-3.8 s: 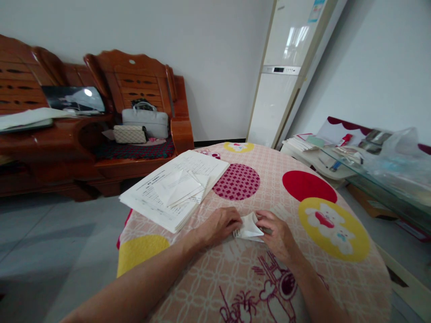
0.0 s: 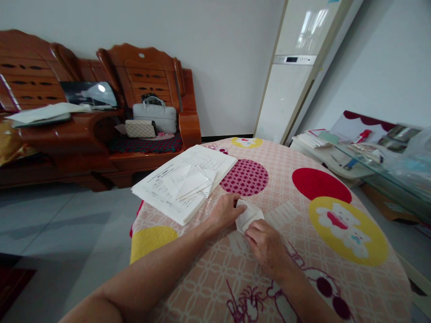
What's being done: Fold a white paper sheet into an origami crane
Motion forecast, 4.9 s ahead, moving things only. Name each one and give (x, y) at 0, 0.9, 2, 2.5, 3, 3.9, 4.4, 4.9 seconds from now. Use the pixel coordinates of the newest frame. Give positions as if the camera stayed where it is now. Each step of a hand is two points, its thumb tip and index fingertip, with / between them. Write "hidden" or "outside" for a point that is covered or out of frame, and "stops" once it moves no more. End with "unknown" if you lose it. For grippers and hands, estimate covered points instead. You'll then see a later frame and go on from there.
white folded origami paper: (249, 216) (253, 215) (254, 215) (251, 213) (251, 216) (251, 222) stops
left hand: (243, 206)/(239, 210) (247, 205)/(242, 213) (254, 200)/(249, 211) (247, 199)/(240, 208) (243, 206)/(250, 200) (240, 208)/(250, 201) (241, 212)/(251, 205) (242, 212)/(250, 203)
right hand: (249, 236)/(249, 244) (251, 232)/(247, 233) (252, 231)/(249, 236) (252, 228)/(248, 230) (261, 217)/(258, 212) (254, 211)/(253, 212) (253, 214)/(247, 211) (253, 212)/(250, 214)

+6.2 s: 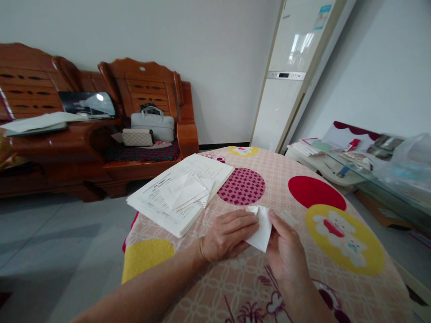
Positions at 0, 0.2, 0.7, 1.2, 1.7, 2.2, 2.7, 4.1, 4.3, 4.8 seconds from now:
white folded origami paper: (261, 229) (262, 229) (254, 224) (255, 235) (257, 235) (251, 225) (256, 228) (253, 229) (252, 227) (248, 225)
left hand: (254, 246)/(264, 230) (255, 239)/(260, 217) (248, 217)/(250, 202) (247, 223)/(255, 213) (244, 222)/(257, 212) (250, 218)/(256, 222) (251, 229)/(253, 229) (240, 221)/(246, 207) (239, 218)/(246, 208) (239, 212)/(247, 204)
right hand: (270, 211)/(263, 210) (270, 213)/(264, 214) (265, 216)/(260, 217) (265, 216)/(262, 221) (267, 216)/(265, 221) (270, 216)/(256, 230) (262, 231)/(259, 223) (264, 239)/(259, 246) (258, 240)/(253, 245) (255, 235)/(253, 240)

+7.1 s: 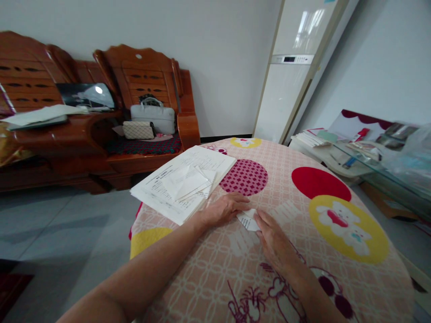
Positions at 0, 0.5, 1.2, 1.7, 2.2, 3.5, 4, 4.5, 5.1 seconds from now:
white folded origami paper: (248, 220) (256, 222) (260, 223) (247, 218) (243, 217) stops
left hand: (241, 211)/(251, 210) (249, 224)/(253, 224) (247, 225)/(254, 225) (237, 211)/(244, 210) (233, 204)/(235, 207) (227, 205)/(229, 210) (234, 204)/(231, 205) (231, 202)/(229, 204) (228, 204)/(229, 206)
right hand: (261, 231)/(252, 215) (272, 245)/(263, 226) (291, 243)/(281, 235) (249, 235)/(246, 215) (247, 236)/(242, 217) stops

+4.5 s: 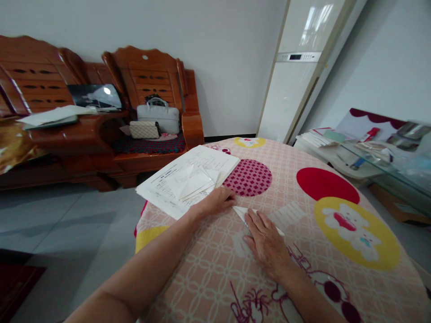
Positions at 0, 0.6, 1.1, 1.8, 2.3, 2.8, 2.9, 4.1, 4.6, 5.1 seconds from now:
white folded origami paper: (245, 215) (245, 215) (247, 215) (247, 214) (247, 213) (255, 221) (256, 221) (256, 232) stops
left hand: (234, 202)/(233, 204) (231, 204)/(232, 206) (231, 203)/(231, 206) (230, 203)/(232, 205) (238, 205)/(244, 204) (247, 240)/(254, 223) (248, 238)/(255, 223) (251, 245)/(260, 231) stops
right hand: (248, 236)/(244, 217) (248, 236)/(245, 217) (248, 236)/(244, 217) (246, 237)/(242, 216) (244, 236)/(241, 217) (271, 226)/(261, 226) (272, 226)/(263, 228) (266, 239)/(265, 241) (260, 210)/(254, 213) (249, 202)/(253, 210)

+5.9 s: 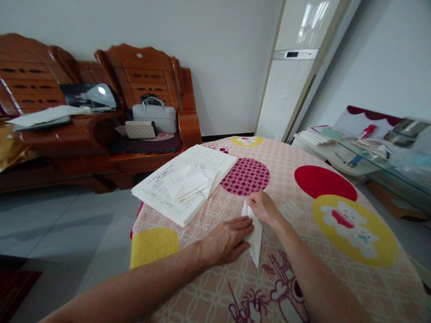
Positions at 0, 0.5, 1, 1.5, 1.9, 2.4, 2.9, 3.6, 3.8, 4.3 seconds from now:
left hand: (250, 246)/(258, 231) (249, 247)/(259, 230) (249, 246)/(259, 230) (249, 245)/(258, 230) (249, 245)/(258, 230) (249, 246)/(258, 230) (250, 245)/(260, 233) (250, 246)/(257, 236) (250, 246)/(259, 233) (243, 223)/(254, 220)
right hand: (250, 201)/(252, 209) (258, 217)/(253, 216) (274, 246)/(257, 234) (271, 260)/(256, 242) (271, 271)/(253, 254) (280, 272)/(261, 265) (259, 243)/(251, 224) (248, 214)/(243, 203) (261, 220)/(252, 209) (255, 257)/(247, 239)

